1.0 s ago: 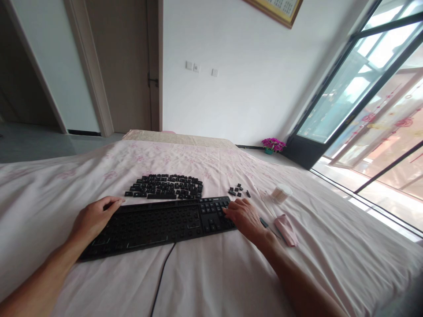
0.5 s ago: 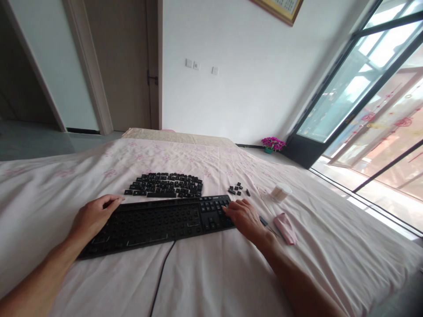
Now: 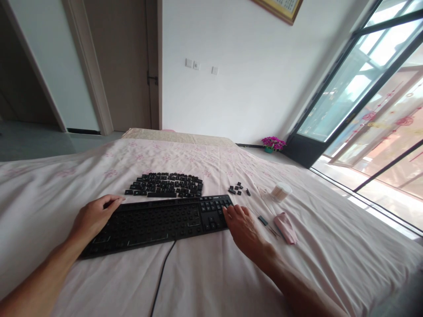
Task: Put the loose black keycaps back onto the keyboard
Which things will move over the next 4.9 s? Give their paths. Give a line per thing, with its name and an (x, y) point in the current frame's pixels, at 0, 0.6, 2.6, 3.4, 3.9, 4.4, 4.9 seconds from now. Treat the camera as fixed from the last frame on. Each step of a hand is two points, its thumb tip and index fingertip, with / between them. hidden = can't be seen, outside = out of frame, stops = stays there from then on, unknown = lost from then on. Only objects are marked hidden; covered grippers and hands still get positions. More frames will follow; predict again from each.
black keycap: (239, 184) (243, 180) (230, 207) (229, 208) hidden hidden hidden
right hand: (235, 221)/(222, 210) (246, 183)/(243, 181) (231, 210)/(229, 209) (231, 211)/(229, 213) (242, 221)/(227, 211) unknown

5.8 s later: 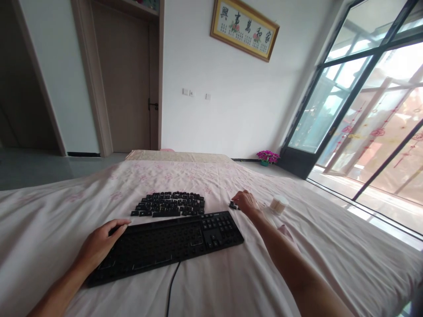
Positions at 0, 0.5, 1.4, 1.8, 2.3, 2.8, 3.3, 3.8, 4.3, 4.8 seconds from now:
black keycap: (232, 202) (229, 210) (222, 230) (222, 230) (222, 230) hidden hidden hidden hidden hidden
right hand: (235, 201)/(233, 201) (232, 202)/(232, 203) (224, 233)/(222, 231) (224, 234)/(223, 236) (225, 235)/(224, 239) (234, 241)/(223, 234) (228, 237)/(224, 239) (235, 241)/(221, 233) (240, 200)/(238, 201) (237, 203)/(236, 202)

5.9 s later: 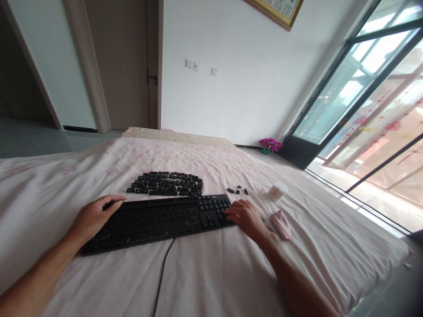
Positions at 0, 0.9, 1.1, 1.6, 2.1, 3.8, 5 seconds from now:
black keycap: (239, 188) (239, 188) (239, 188) (239, 188) (240, 185) (233, 211) (230, 212)
right hand: (227, 217)/(225, 215) (227, 216)/(227, 221) (234, 219)/(224, 218) (237, 208)/(228, 204) (240, 185)/(242, 186) (233, 214)/(230, 210) (232, 216)/(230, 218)

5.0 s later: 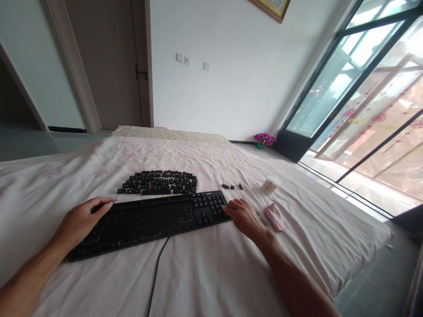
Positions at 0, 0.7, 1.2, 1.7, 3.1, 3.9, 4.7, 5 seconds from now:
long black keycap: (225, 186) (225, 186) (225, 186) (223, 185) (224, 188) (224, 203) (217, 214) (218, 216)
right hand: (226, 211)/(225, 213) (236, 220)/(221, 210) (228, 184)/(227, 185) (226, 186)/(225, 187) (228, 190)/(225, 185) (225, 204)/(222, 200) (224, 216)/(215, 218) (224, 217)/(217, 221)

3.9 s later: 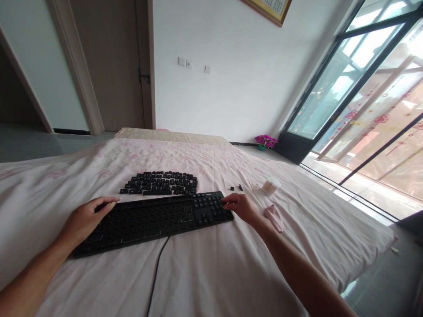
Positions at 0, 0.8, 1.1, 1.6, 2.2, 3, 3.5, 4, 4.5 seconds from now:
long black keycap: (223, 203) (216, 214) (217, 216) (218, 216) (218, 215) hidden hidden hidden hidden
right hand: (225, 205)/(222, 201) (224, 216)/(215, 218) (223, 217)/(216, 221) (222, 218)/(218, 222) (224, 217)/(218, 218) (222, 218)/(218, 223) stops

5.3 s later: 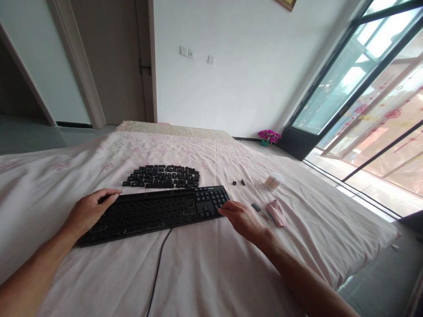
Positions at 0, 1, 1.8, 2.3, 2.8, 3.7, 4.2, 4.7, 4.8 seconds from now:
black keycap: (234, 183) (234, 183) (234, 182) (234, 184) (230, 205) (227, 207) (227, 207) hidden hidden
right hand: (224, 213)/(219, 214) (239, 206)/(224, 205) (236, 183)/(234, 183) (234, 184)/(233, 184) (231, 208)/(227, 207) (230, 209)/(227, 214) (234, 213)/(226, 212) stops

